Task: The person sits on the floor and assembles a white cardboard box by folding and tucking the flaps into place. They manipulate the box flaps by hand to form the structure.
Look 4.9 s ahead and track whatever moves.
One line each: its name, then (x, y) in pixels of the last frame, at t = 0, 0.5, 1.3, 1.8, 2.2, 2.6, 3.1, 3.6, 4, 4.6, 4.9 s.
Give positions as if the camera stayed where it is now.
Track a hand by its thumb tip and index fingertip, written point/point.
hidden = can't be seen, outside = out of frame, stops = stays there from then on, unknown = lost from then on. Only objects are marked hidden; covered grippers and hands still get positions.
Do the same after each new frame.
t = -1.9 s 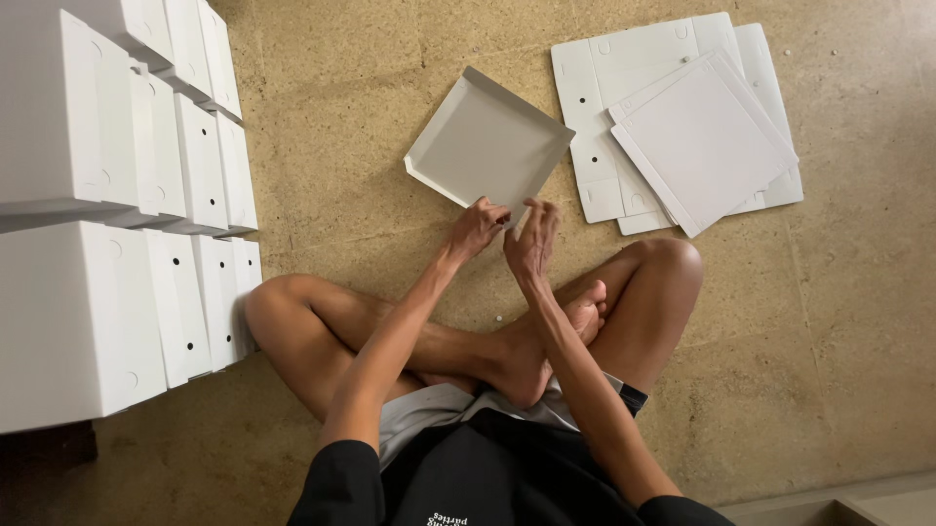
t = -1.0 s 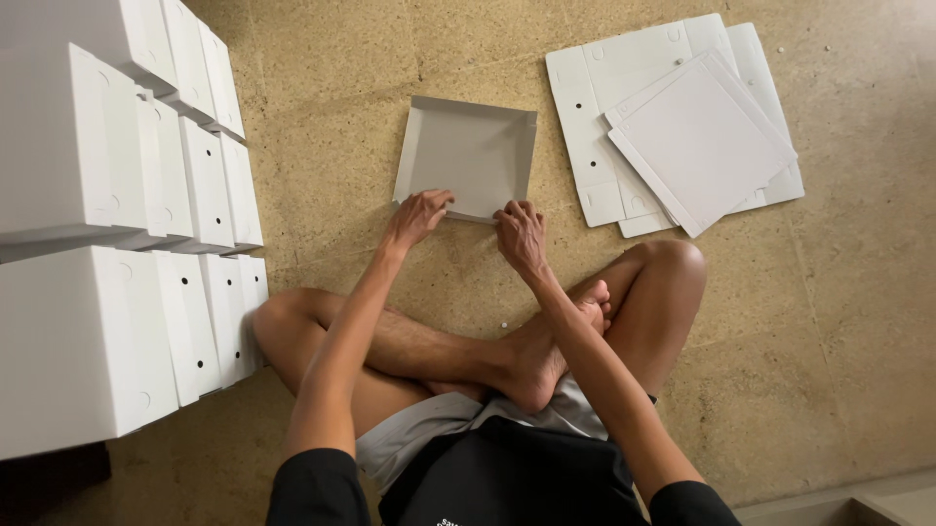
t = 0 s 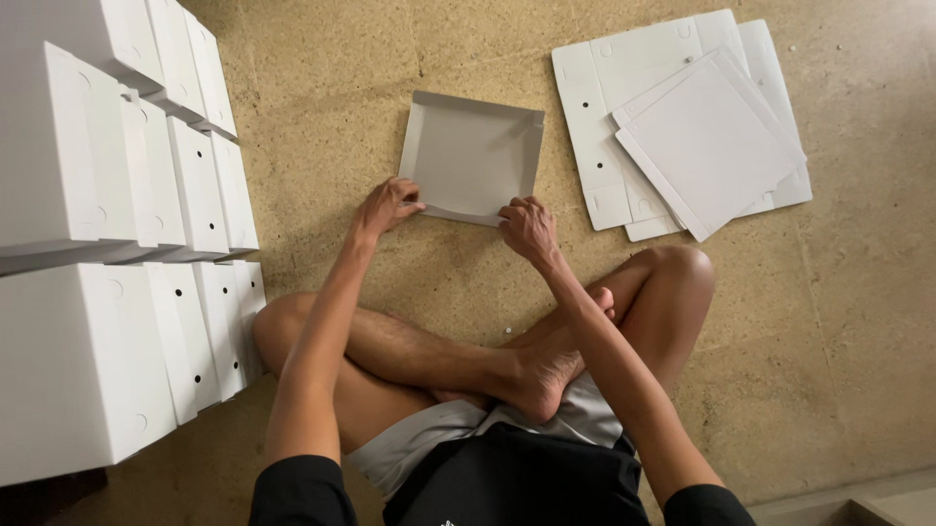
shallow white cardboard lid: (471, 159) (473, 158) (469, 159) (476, 156) (490, 147) (492, 146) (490, 144) (495, 138) (520, 114) (487, 111) (474, 111)
left hand: (423, 207)/(411, 203) (417, 207)/(405, 201) (432, 218)/(445, 212) (506, 234)/(513, 223) (497, 227)/(520, 221) (495, 227)/(514, 216) (500, 224)/(508, 213) (502, 218)/(513, 199) (523, 200)/(529, 173) (523, 201)/(524, 176) (524, 195)/(518, 171)
right hand: (503, 224)/(502, 220) (503, 224)/(502, 221) (501, 226)/(506, 223) (522, 236)/(535, 200) (522, 228)/(525, 227) (519, 229)/(523, 224) (512, 225)/(532, 213) (519, 212)/(536, 207) (523, 194)/(547, 188) (539, 197)/(551, 190) (542, 192)/(554, 185)

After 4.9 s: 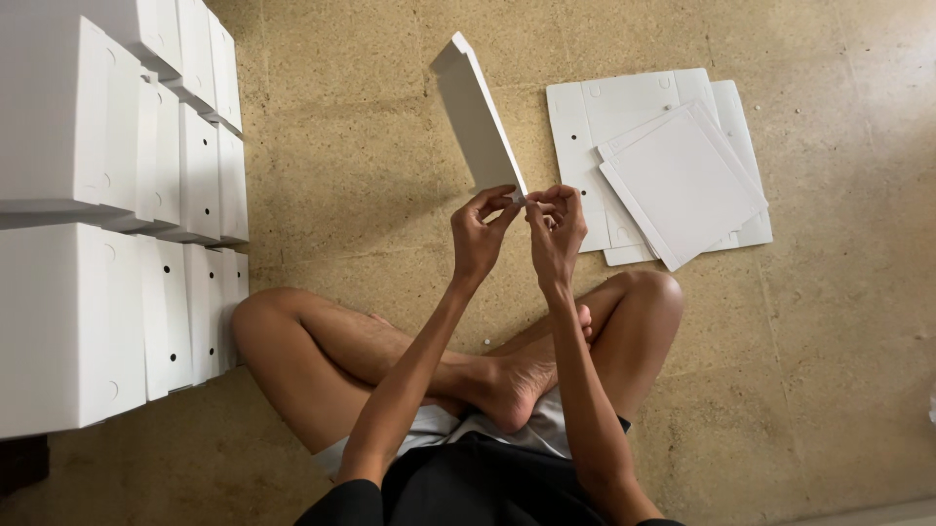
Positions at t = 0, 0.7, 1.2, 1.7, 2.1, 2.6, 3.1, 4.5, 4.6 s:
shallow white cardboard lid: (478, 124) (487, 121) (485, 134) (473, 129) (477, 137) (447, 179) (437, 162) (418, 157) (426, 148)
left hand: (517, 204)/(512, 182) (518, 199)/(527, 188) (511, 205)/(516, 194) (510, 199)/(510, 195) (518, 201)/(514, 173) (523, 203)/(516, 188) (516, 203)/(509, 187) (502, 202)/(485, 189) (498, 201)/(484, 189)
right hand: (533, 202)/(544, 196) (532, 197)/(547, 194) (522, 202)/(529, 199) (523, 199)/(520, 198) (534, 186)/(527, 183) (535, 187)/(523, 180) (530, 191)/(521, 185) (513, 195)/(503, 190) (506, 196)/(497, 188)

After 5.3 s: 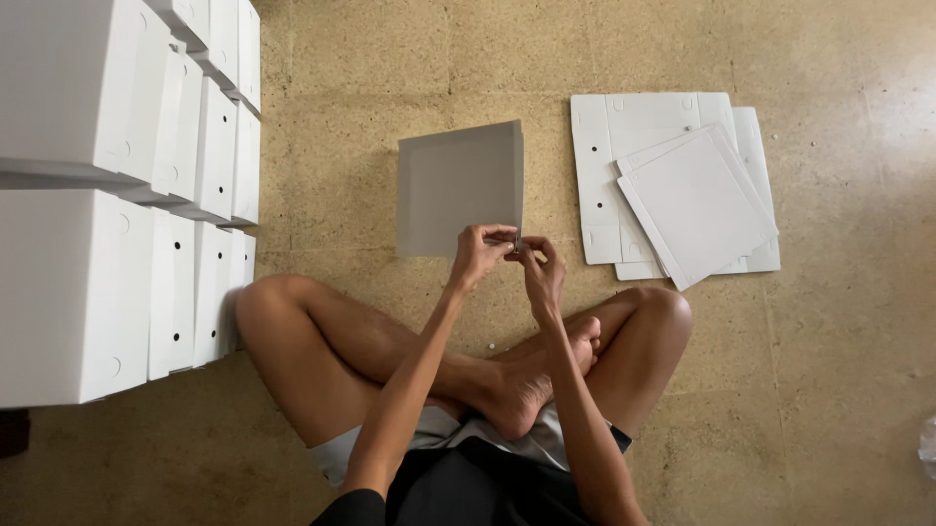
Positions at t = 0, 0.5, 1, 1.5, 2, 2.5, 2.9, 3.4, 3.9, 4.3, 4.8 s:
shallow white cardboard lid: (459, 188) (457, 202) (459, 204) (454, 211) (457, 212) (455, 216) (456, 215) (472, 207) (504, 206) (509, 202) (516, 205)
left hand: (512, 247)/(518, 231) (500, 259)/(505, 258) (498, 262)/(502, 256) (493, 257)/(494, 253) (502, 268)/(507, 266) (510, 272)/(508, 265) (506, 272)/(508, 267) (504, 271)/(505, 266) (506, 294)/(494, 281) (481, 276)/(480, 277) (481, 274)/(480, 277)
right hand: (523, 245)/(519, 240) (507, 262)/(508, 263) (499, 256)/(506, 261) (510, 263)/(509, 266) (507, 273)/(508, 265) (508, 274)/(507, 265) (510, 276)/(511, 266) (510, 273)/(508, 272) (517, 280)/(526, 278) (487, 270)/(490, 273) (487, 266)/(490, 269)

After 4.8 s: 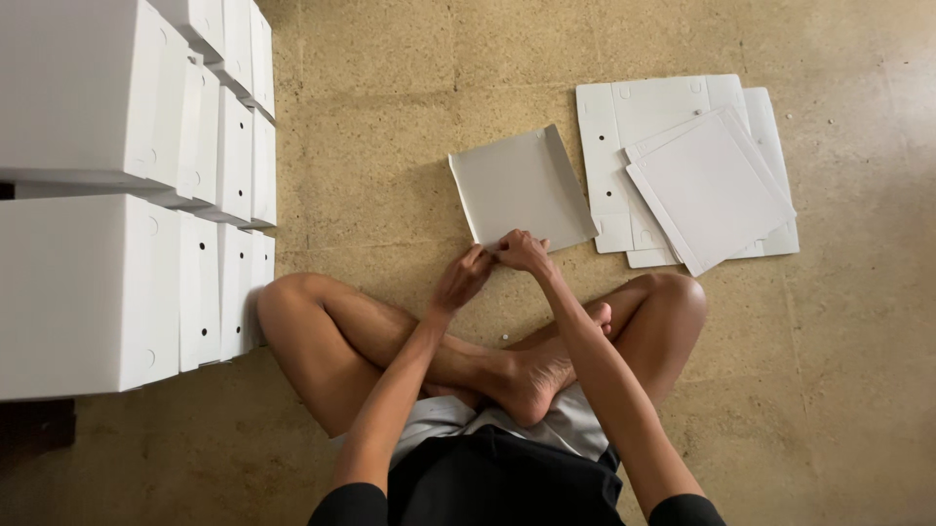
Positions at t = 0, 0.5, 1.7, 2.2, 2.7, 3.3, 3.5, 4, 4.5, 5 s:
shallow white cardboard lid: (522, 191) (522, 194) (523, 199) (525, 200) (521, 210) (517, 213) (514, 210) (501, 219) (509, 214) (517, 212)
left hand: (489, 261)/(489, 263) (490, 258)/(487, 263) (492, 266)/(484, 267) (490, 267)/(486, 268) (485, 274)/(483, 278) (475, 275)/(475, 279) (477, 277)/(474, 276) (463, 277)/(465, 272) (488, 268)/(493, 275) (480, 273)/(465, 248)
right hand: (496, 253)/(499, 257) (498, 253)/(497, 254) (489, 268)/(493, 264) (492, 267)/(495, 263) (491, 275)/(490, 277) (499, 278)/(494, 273) (498, 277)/(495, 272) (554, 259)/(549, 241) (547, 293)/(533, 276) (511, 290)/(516, 285)

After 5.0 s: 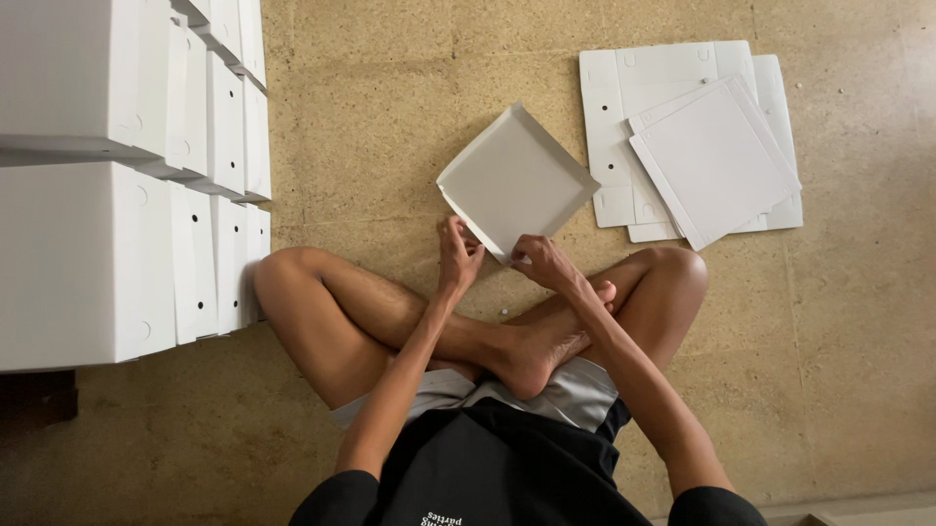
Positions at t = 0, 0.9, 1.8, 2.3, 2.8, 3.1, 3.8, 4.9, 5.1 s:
shallow white cardboard lid: (518, 184) (549, 180) (543, 179) (542, 177) (543, 179) (546, 182) (550, 183) (545, 195) (540, 203)
left hand: (480, 247)/(465, 221) (497, 245)/(487, 243) (491, 234)/(467, 231) (494, 237)/(471, 235) (488, 237)/(471, 236) (494, 237)/(470, 237) (496, 232)/(470, 231) (493, 233)/(496, 239) (503, 250)/(503, 255)
right hand: (512, 264)/(516, 260) (505, 241)/(506, 241) (506, 232)/(504, 230) (514, 230)/(513, 233) (498, 232)/(495, 234) (498, 241)/(495, 234) (498, 238)/(499, 232) (516, 251)/(516, 247) (518, 257)/(514, 249)

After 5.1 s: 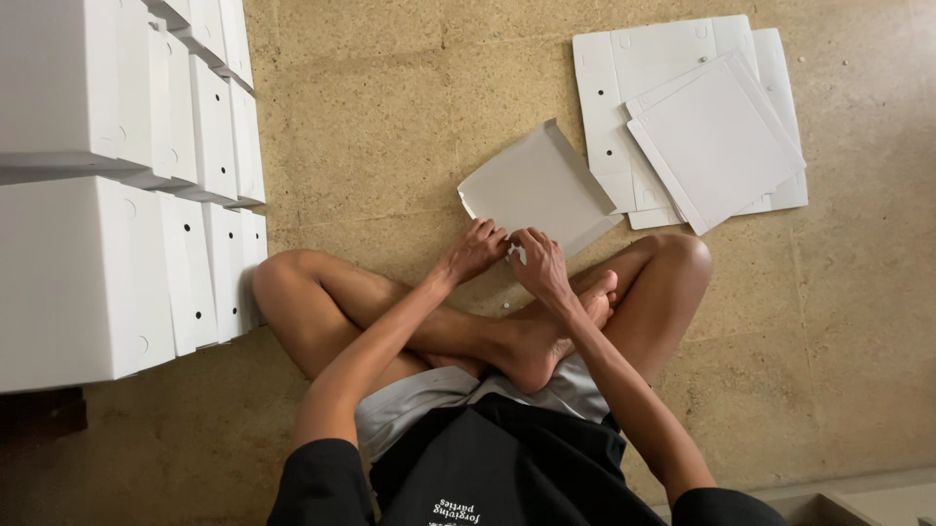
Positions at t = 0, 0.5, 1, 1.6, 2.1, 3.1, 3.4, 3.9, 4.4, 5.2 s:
shallow white cardboard lid: (537, 194) (462, 192) (458, 187) (457, 177) (457, 174) (459, 177) (460, 178) (470, 169) (481, 162) (464, 160)
left hand: (501, 244)/(501, 249) (469, 255)/(468, 257) (463, 250)/(451, 251) (433, 244)/(431, 242) (431, 239)/(432, 235) (463, 247)/(473, 226) (498, 237)/(500, 232) (511, 243)/(496, 239) (505, 236)/(486, 234) (491, 238)/(473, 242)
right hand: (516, 251)/(512, 242) (489, 262)/(495, 261) (492, 249)/(494, 250) (503, 231)/(504, 231) (505, 232)/(507, 233) (524, 237)/(512, 215) (517, 230)/(517, 228) (506, 233)/(511, 229) (502, 233)/(505, 230) (504, 227)/(496, 222)

